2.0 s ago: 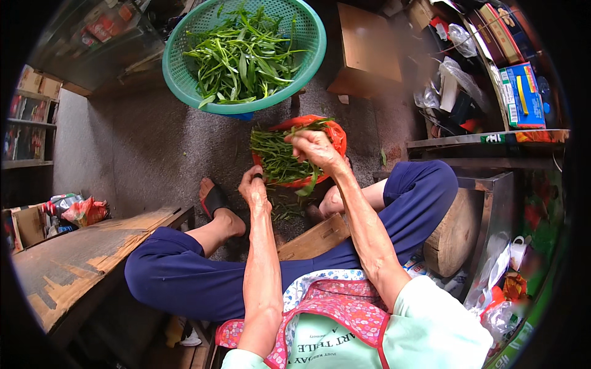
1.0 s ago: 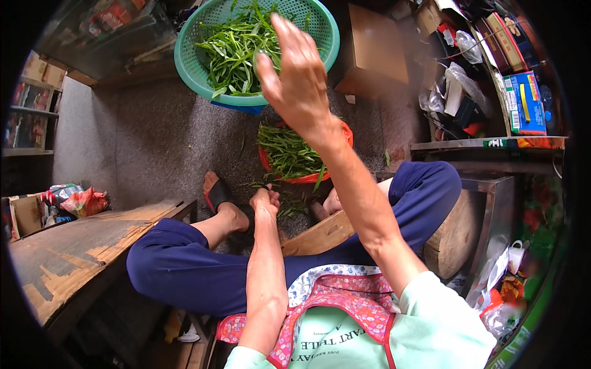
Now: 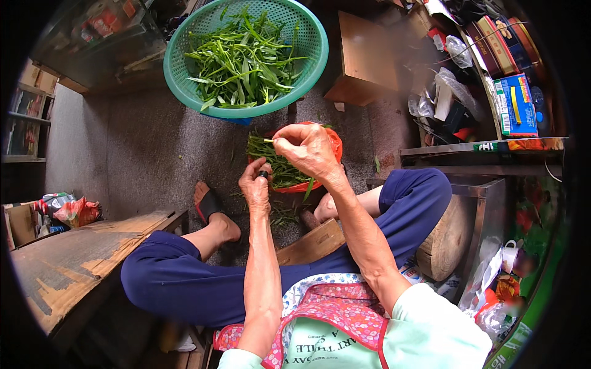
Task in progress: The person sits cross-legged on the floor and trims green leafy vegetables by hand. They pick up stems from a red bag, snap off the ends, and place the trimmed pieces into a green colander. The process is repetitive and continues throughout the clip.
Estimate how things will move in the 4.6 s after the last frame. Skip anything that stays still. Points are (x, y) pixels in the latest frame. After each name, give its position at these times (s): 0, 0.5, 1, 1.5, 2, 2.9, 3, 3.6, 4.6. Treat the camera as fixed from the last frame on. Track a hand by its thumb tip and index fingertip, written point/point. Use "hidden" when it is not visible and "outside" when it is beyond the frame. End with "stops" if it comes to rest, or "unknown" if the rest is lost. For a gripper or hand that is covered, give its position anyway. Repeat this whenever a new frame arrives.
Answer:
leafy green stem: (275, 141) (296, 180) hidden hidden hidden hidden hidden hidden hidden
leafy green stem: hidden hidden hidden (293, 156) (288, 159) (329, 141) (330, 130) hidden hidden
left hand: (265, 166)/(264, 158) (249, 161)/(251, 159) (268, 181)/(264, 173) (270, 158)/(271, 156) (254, 158)/(257, 153) (249, 163)/(252, 154) (242, 161)/(247, 154) (249, 189)/(248, 183) (250, 170)/(253, 168)
right hand: (278, 142)/(277, 142) (266, 156)/(271, 154) (247, 74)/(252, 57) (303, 159)/(303, 155) (299, 165)/(295, 163) (266, 166)/(278, 164) (263, 158)/(274, 157) (261, 160)/(258, 146) (294, 182)/(282, 169)

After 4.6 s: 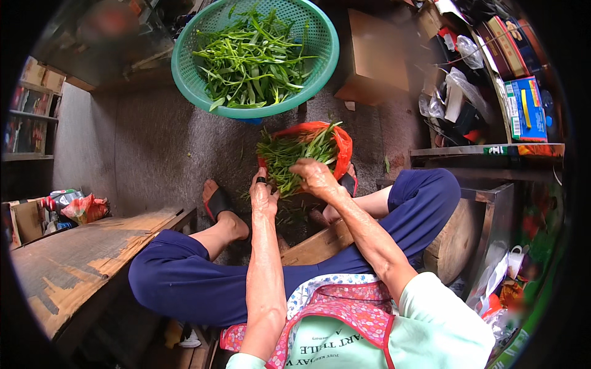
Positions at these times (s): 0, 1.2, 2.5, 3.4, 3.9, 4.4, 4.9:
leafy green stem: (285, 182) (296, 160) (279, 150) (275, 52) hidden hidden hidden
left hand: (260, 168)/(263, 166) (249, 163)/(240, 150) (261, 172)/(256, 166) (245, 180)/(240, 166) (281, 189)/(283, 185) (267, 172)/(269, 168) (271, 172)/(272, 174)
right hand: (304, 181)/(292, 168) (315, 147)/(317, 141) (278, 197)/(279, 195) (250, 50)/(252, 42) (298, 117)/(299, 104) (311, 167)/(308, 162) (329, 131)/(328, 134)

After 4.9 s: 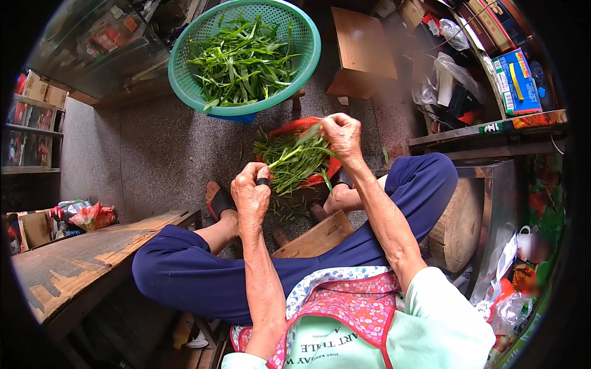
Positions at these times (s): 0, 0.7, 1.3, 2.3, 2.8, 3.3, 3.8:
leafy green stem: (299, 150) (263, 56) hidden hidden hidden hidden hidden
leafy green stem: hidden hidden hidden (281, 165) (291, 198) stops
leafy green stem: hidden hidden hidden (273, 137) (271, 154) (287, 154) (285, 167)
left hand: (265, 168)/(267, 170) (230, 166)/(227, 159) (277, 176)/(275, 171) (252, 152)/(251, 145) (259, 152)/(258, 149) (244, 159)/(246, 156) (253, 159)/(251, 153)
right hand: (318, 124)/(317, 127) (228, 57)/(230, 53) (296, 166)/(297, 166) (277, 140)/(271, 125) (271, 153)/(268, 134) (305, 147)/(300, 146) (304, 167)/(302, 164)

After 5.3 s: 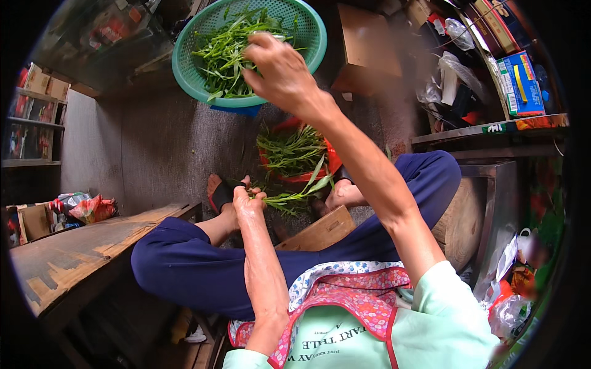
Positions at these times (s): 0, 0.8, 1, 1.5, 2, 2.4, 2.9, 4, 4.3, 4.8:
leafy green stem: (293, 196) (284, 163) (288, 170) (292, 155) (272, 156) (341, 164) (296, 65) hidden hidden hidden
leafy green stem: hidden hidden hidden hidden hidden hidden hidden (277, 147) (272, 153) (279, 175)
left hand: (242, 175)/(243, 183) (243, 166)/(244, 165) (256, 172)/(258, 172) (264, 173)/(266, 172) (266, 172)/(262, 167) (270, 187)/(277, 184) (234, 173)/(243, 177) (253, 151)/(243, 140) (237, 152)/(229, 148) (249, 157)/(245, 147)
right hand: (248, 73)/(248, 58) (312, 166)/(307, 164) (315, 171)/(314, 168) (333, 135)/(329, 134) (280, 191)/(279, 188) (287, 182)/(287, 177) (271, 62)/(262, 51) (301, 151)/(296, 145) (298, 159)/(295, 154) (305, 132)/(305, 127)

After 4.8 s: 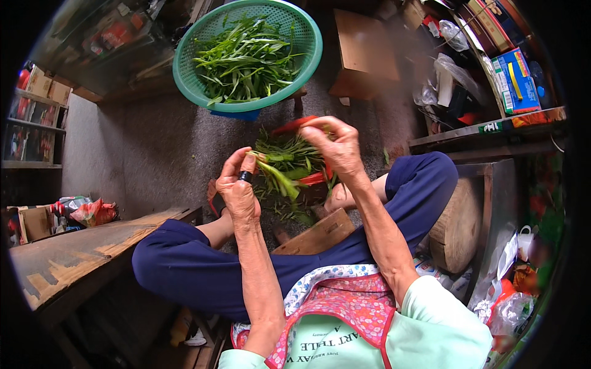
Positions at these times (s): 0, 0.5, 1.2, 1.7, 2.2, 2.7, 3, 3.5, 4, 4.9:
leafy green stem: (278, 177) (286, 202) (326, 151) (200, 4) hidden hidden hidden hidden hidden hidden
bunch of leafy green stems: hidden hidden hidden hidden hidden (289, 157) (291, 160) (284, 171) (288, 160) (289, 168)
left hand: (249, 159)/(245, 150) (277, 170)/(279, 168) (254, 160)/(254, 158) (253, 187)/(252, 180) (260, 181)/(262, 173) (279, 158)/(273, 149) (289, 168)/(284, 152) (243, 156)/(243, 154) (270, 159)/(266, 150) (283, 167)/(287, 164)
right hand: (303, 134)/(303, 130) (294, 144)/(295, 143) (264, 164)/(274, 162) (196, 17)/(196, 8) (282, 156)/(282, 152) (300, 155)/(295, 152) (298, 159)/(293, 156) (318, 148)/(314, 139) (291, 149)/(286, 148) (286, 162)/(292, 158)

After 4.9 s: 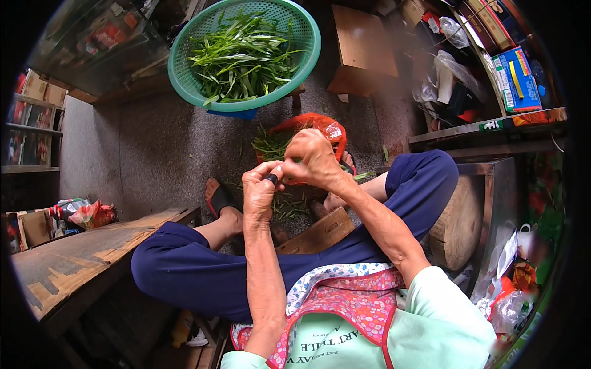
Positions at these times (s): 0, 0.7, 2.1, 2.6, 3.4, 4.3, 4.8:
leafy green stem: hidden hidden hidden hidden (284, 160) (244, 90) (191, 87)
left hand: (282, 167)/(286, 163) (280, 158)/(280, 161) (267, 171)/(267, 164) (265, 162)/(267, 160) (264, 172)/(265, 168) (231, 161)/(232, 156) (272, 167)/(266, 162)
right hand: (285, 161)/(291, 157) (281, 171)/(285, 166) (303, 146)/(298, 146) (303, 145)/(294, 142) (302, 150)/(304, 147) (244, 28)/(240, 19) (291, 141)/(290, 141)

